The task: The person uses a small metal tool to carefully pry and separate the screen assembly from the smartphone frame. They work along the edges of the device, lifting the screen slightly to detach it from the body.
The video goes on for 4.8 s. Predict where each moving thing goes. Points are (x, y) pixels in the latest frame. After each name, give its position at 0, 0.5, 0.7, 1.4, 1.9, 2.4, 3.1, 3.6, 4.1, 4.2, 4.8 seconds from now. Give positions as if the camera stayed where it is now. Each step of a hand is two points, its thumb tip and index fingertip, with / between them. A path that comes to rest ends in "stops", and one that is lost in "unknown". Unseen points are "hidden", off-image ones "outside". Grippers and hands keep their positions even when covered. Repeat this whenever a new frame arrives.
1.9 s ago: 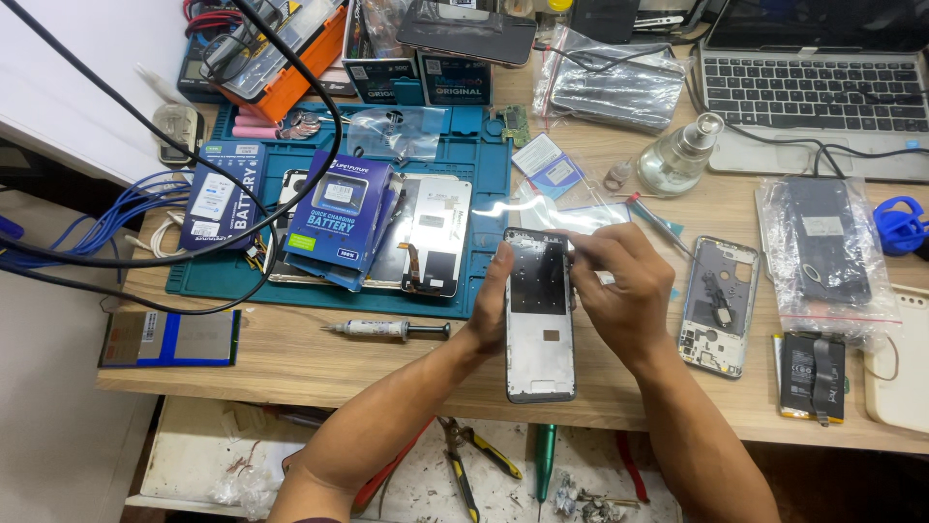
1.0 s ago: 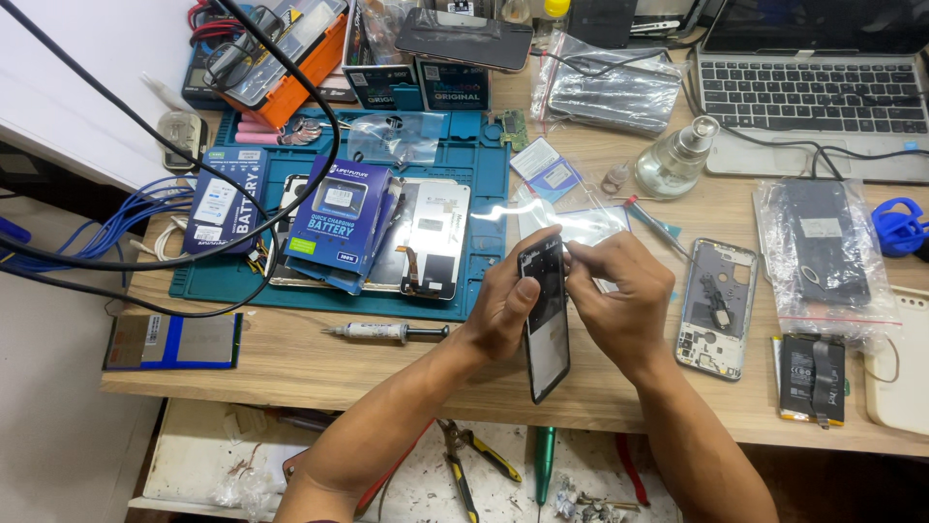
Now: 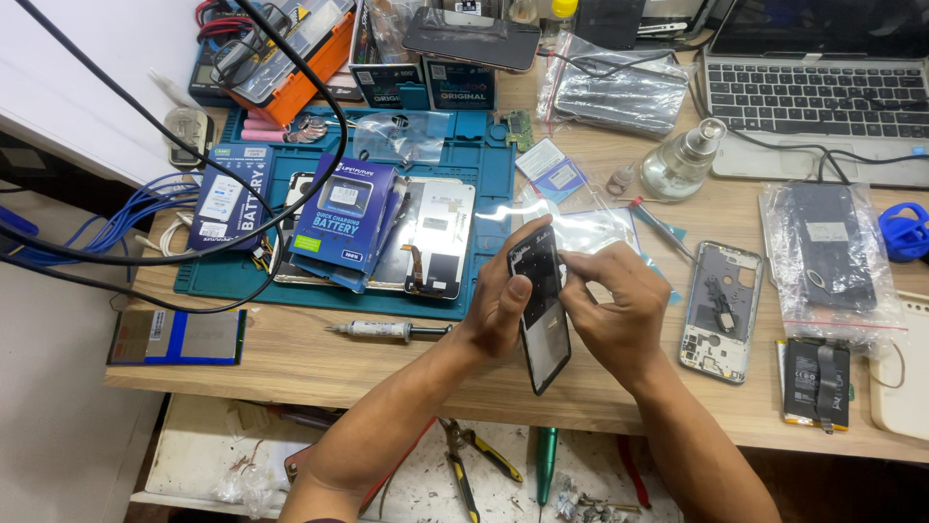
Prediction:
black and silver smartphone frame: (540, 307) (524, 296) (520, 291) (486, 269) (465, 258) (469, 261) (464, 255) (465, 257) (485, 271) (494, 276) (517, 292)
small metal pry tool: (592, 289) (578, 299) (576, 301) (565, 310) (560, 312) (568, 307) (568, 308) (567, 307) (567, 303) (567, 301) (575, 297)
left hand: (521, 289)/(545, 228) (499, 277)/(529, 216) (491, 274)/(521, 213) (446, 257)/(470, 190) (413, 247)/(442, 180) (413, 245)/(440, 182) (400, 237)/(430, 181) (403, 239)/(432, 180) (440, 255)/(464, 194) (451, 259)/(475, 197) (483, 273)/(506, 210)
right hand: (577, 270)/(564, 266) (566, 279)/(553, 276) (562, 283)/(550, 277) (549, 293)/(538, 291) (546, 297)/(531, 298) (553, 287)/(541, 284) (547, 288)/(539, 287) (548, 287)/(537, 286) (549, 283)/(538, 282) (550, 282)/(539, 283) (557, 276)/(547, 273)

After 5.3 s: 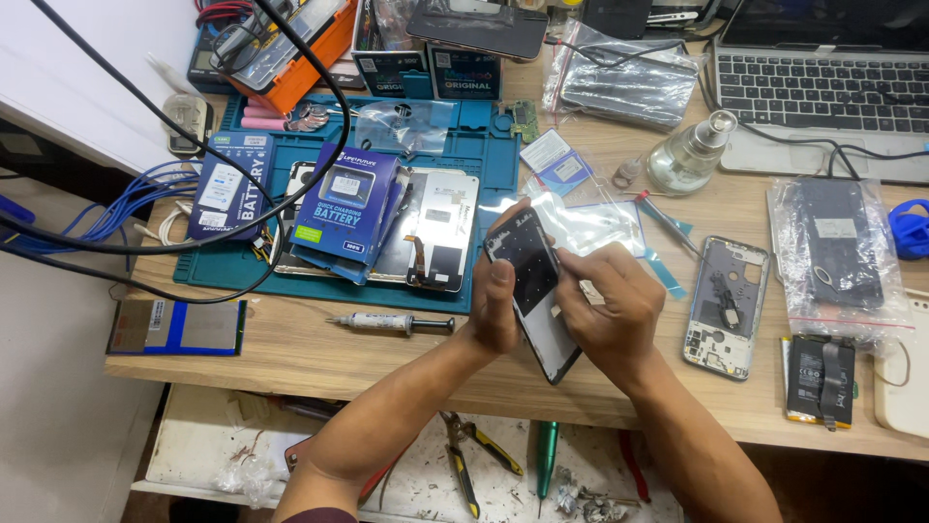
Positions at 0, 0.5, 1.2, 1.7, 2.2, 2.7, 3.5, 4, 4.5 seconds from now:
black and silver smartphone frame: (534, 293) (543, 300) (554, 315) (558, 319) (541, 300) (491, 265) (467, 248) stops
small metal pry tool: (586, 289) (590, 288) (598, 285) (603, 284) (594, 293) (577, 304) stops
left hand: (505, 278)/(533, 213) (510, 283)/(539, 213) (528, 295)/(557, 229) (530, 297)/(564, 234) (513, 282)/(547, 219) (446, 249)/(470, 184) (407, 232)/(433, 166) (404, 232)/(433, 166) (409, 238)/(438, 173)
right hand: (568, 264)/(558, 266) (569, 262)/(562, 257) (582, 258)/(571, 257) (585, 256)/(576, 252) (576, 269)/(566, 265) (559, 284)/(547, 282) stops

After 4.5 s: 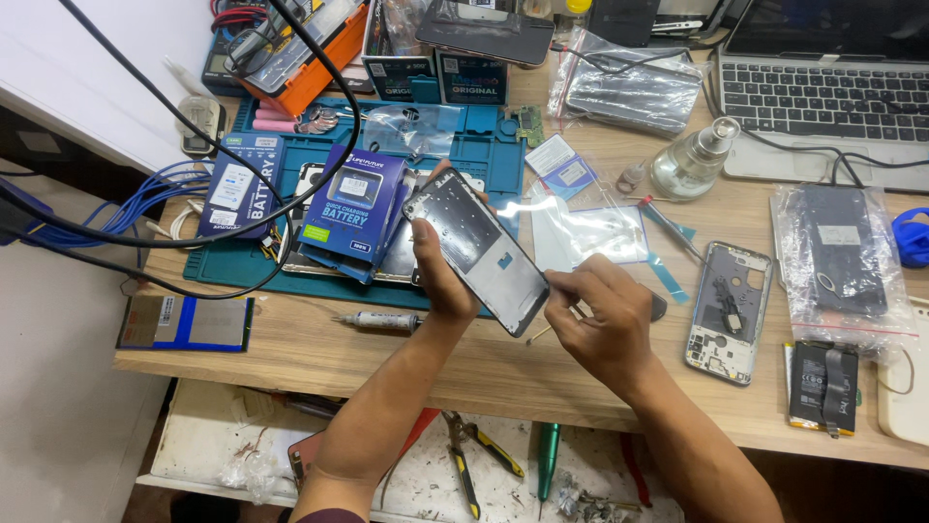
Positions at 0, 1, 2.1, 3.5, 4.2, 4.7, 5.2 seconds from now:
black and silver smartphone frame: (476, 251) (530, 289) (550, 308) (549, 310) (552, 316) stops
small metal pry tool: (576, 309) (589, 297) (599, 288) (605, 286) stops
left hand: (417, 237)/(446, 175) (490, 263)/(520, 207) (521, 282)/(558, 221) (531, 276)/(562, 229) (540, 282)/(572, 234) stops
right hand: (561, 288)/(550, 288) (572, 275)/(562, 273) (581, 261)/(571, 253) (587, 263)/(577, 259) (587, 258)/(578, 254) stops

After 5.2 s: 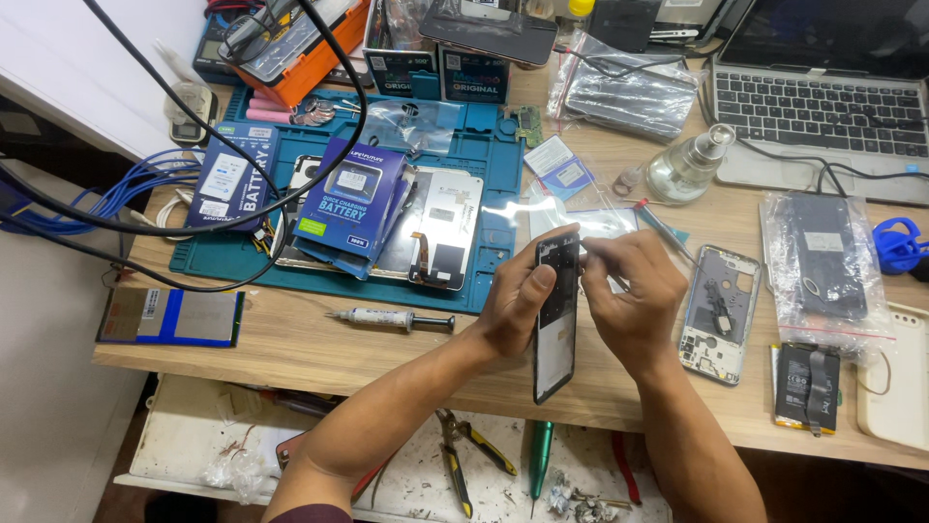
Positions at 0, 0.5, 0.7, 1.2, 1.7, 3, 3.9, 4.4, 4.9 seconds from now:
black and silver smartphone frame: (557, 315) (554, 313) (552, 312) (553, 310) (550, 306) (544, 300) (539, 296) stops
small metal pry tool: (614, 282) (610, 283) (609, 283) (609, 283) (607, 285) (597, 286) (595, 289) stops
left hand: (549, 277)/(577, 234) (545, 273)/(573, 229) (544, 274)/(573, 228) (542, 273)/(573, 228) (533, 265)/(567, 220) (529, 260)/(554, 216) (525, 257)/(553, 213) (521, 252)/(550, 208) (515, 252)/(545, 207)
right hand: (597, 254)/(587, 254) (592, 258)/(582, 257) (589, 257)/(581, 256) (591, 256)/(581, 255) (587, 260)/(577, 256) (583, 262)/(569, 260) (579, 267)/(564, 268) stops

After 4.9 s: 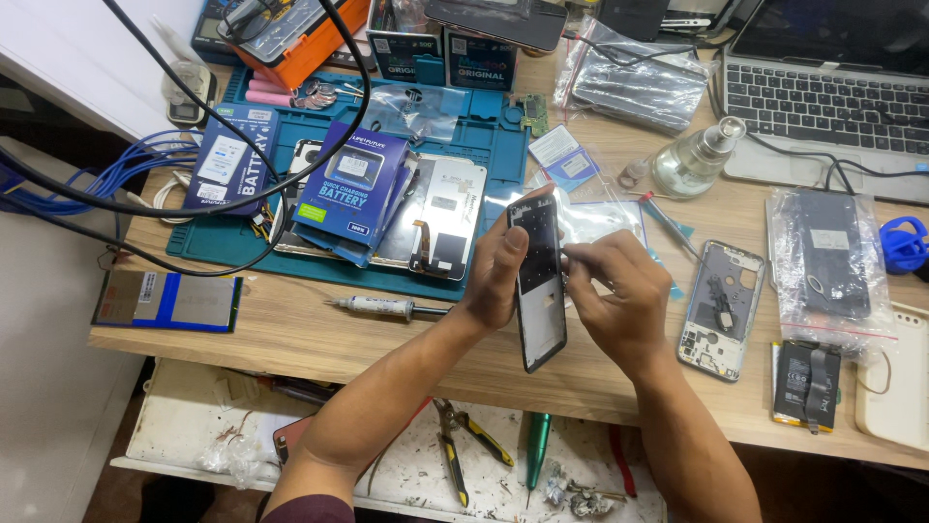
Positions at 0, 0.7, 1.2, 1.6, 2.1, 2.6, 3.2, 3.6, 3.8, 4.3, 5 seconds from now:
black and silver smartphone frame: (539, 282) (535, 277) (538, 282) (539, 283) (539, 284) (529, 269) (524, 263) (514, 243) (515, 245) (532, 261) (524, 251)
left hand: (521, 242)/(551, 197) (516, 237)/(547, 192) (518, 238)/(550, 195) (518, 240)/(552, 197) (520, 240)/(553, 198) (499, 230)/(532, 187) (487, 225)/(520, 182) (470, 208)/(525, 193) (471, 211)/(528, 196) (508, 228)/(553, 220) (497, 210)/(547, 213)
right hand: (580, 260)/(568, 254) (577, 267)/(563, 264) (580, 256)/(566, 251) (580, 259)/(567, 259) (579, 264)/(563, 265) (577, 276)/(559, 275) (573, 274)/(558, 274) (570, 266)/(559, 260) (569, 266)/(558, 261) (572, 251)/(561, 251) (568, 258)/(556, 257)

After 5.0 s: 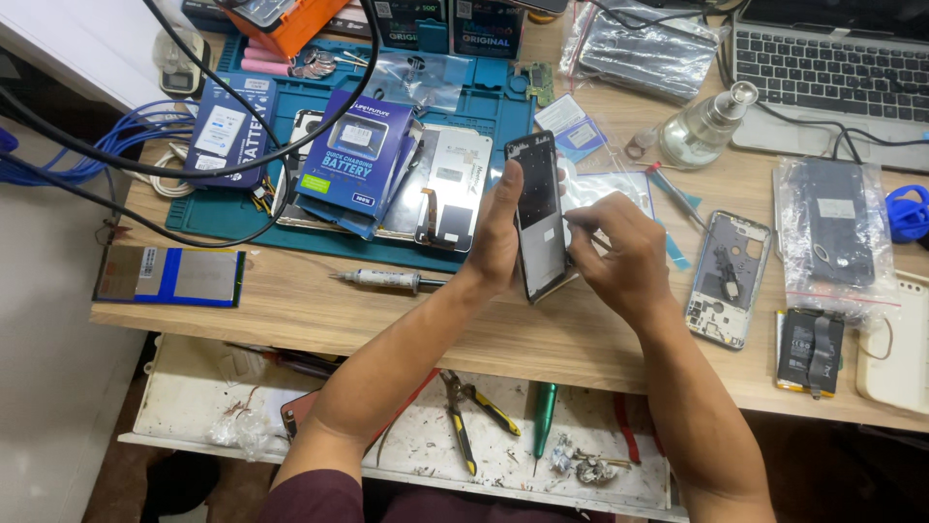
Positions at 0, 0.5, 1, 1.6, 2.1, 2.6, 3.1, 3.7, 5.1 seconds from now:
black and silver smartphone frame: (539, 216) (532, 210) (527, 205) (528, 204) (518, 195) (516, 197) (501, 187) (506, 188) (489, 188)
small metal pry tool: (597, 240) (588, 243) (585, 242) (584, 243) (577, 247) (577, 249) (576, 256) (578, 252) (598, 235)
left hand: (512, 173)/(561, 178) (507, 167)/(554, 166) (502, 165)/(547, 161) (506, 169)/(551, 166) (485, 159)/(537, 149) (480, 161)/(533, 147) (464, 153)/(519, 137) (468, 159)/(520, 139) (428, 168)/(489, 132)
right hand: (580, 225)/(569, 224) (572, 227)/(562, 224) (565, 228)/(556, 223) (568, 228)/(560, 225) (563, 232)/(552, 230) (563, 235)/(555, 234) (559, 238)/(551, 238) (563, 234)/(552, 233) (579, 223)/(565, 216)

